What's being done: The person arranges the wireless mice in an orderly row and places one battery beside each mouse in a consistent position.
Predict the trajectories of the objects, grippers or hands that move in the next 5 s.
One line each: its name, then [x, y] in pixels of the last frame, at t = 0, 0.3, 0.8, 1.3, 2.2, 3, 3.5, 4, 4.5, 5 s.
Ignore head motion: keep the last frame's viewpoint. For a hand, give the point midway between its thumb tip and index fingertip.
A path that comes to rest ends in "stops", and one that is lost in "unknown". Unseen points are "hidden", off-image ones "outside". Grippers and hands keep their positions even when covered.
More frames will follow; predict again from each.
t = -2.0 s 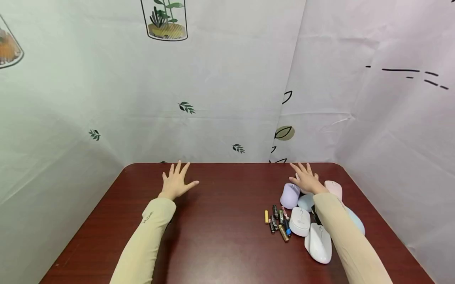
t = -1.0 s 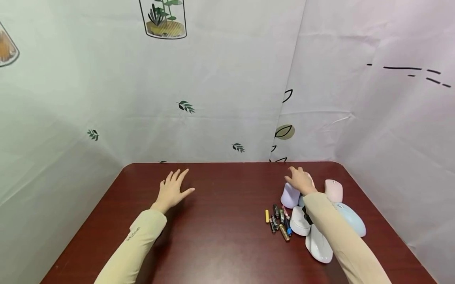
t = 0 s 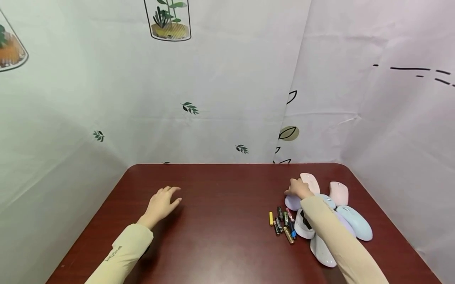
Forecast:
small lavender mouse: [293, 200] [293, 200] [291, 199] [292, 199] [250, 186] [192, 188] [180, 202] [180, 200] stops
right hand: [287, 191] [287, 193] [286, 189] [286, 190] [239, 179] [180, 182] [171, 194] [169, 198] [167, 198] [181, 195]

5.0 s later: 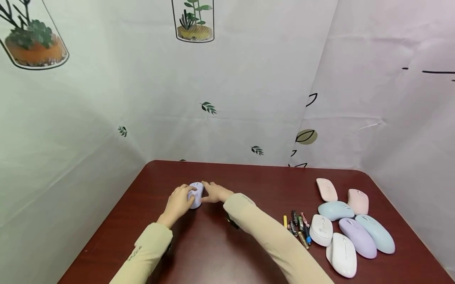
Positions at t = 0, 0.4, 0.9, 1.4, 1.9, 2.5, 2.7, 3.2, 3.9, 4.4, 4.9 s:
right hand: [196, 192] [213, 193] [234, 188] [269, 177] [321, 182] [322, 183] [321, 185] [322, 188] [321, 187] [320, 184] [318, 181]

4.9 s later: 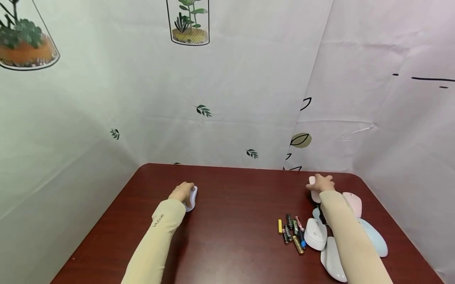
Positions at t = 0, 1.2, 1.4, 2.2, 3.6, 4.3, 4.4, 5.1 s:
flat pale pink mouse: [316, 189] [284, 190] [277, 190] [251, 190] [221, 200] stops
right hand: [313, 183] [278, 182] [270, 182] [241, 183] [211, 194] stops

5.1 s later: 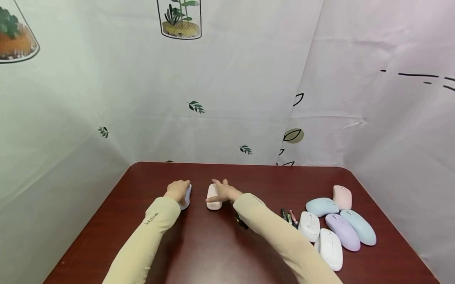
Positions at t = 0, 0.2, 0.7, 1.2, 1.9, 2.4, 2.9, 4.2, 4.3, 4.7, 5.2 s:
light blue mouse: [359, 226] [359, 226] [359, 226] [359, 226] [359, 226] [359, 226] [359, 226] hidden hidden [361, 225] [356, 214]
left hand: [182, 198] [182, 199] [201, 196] [215, 194] [215, 197] [215, 201] stops
right hand: [205, 191] [210, 192] [226, 188] [247, 184] [287, 185] [310, 190] [326, 192] unknown

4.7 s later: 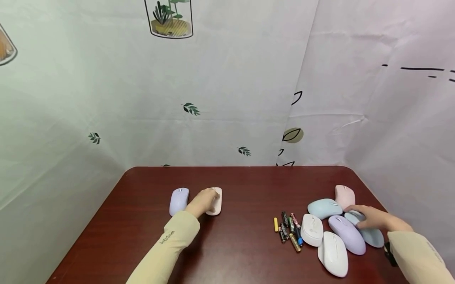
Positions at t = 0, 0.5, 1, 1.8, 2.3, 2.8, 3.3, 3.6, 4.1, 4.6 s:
light blue mouse: [366, 229] [362, 218] [332, 205] [285, 199] [265, 198] [250, 199] [244, 202] stops
right hand: [352, 222] [349, 209] [320, 199] [275, 190] [254, 191] [239, 192] [232, 194] stops

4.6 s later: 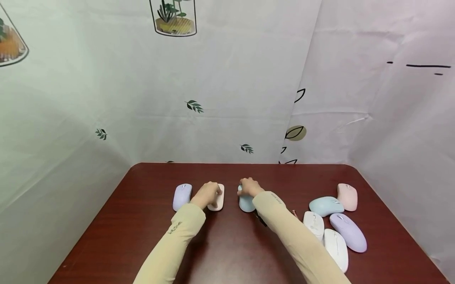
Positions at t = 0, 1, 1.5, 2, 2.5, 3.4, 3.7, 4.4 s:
left hand: [216, 203] [215, 202] [215, 203] [213, 204] [234, 202] [249, 205] stops
right hand: [236, 191] [241, 185] [260, 182] [279, 187] [301, 202] [306, 228] [305, 230] unknown

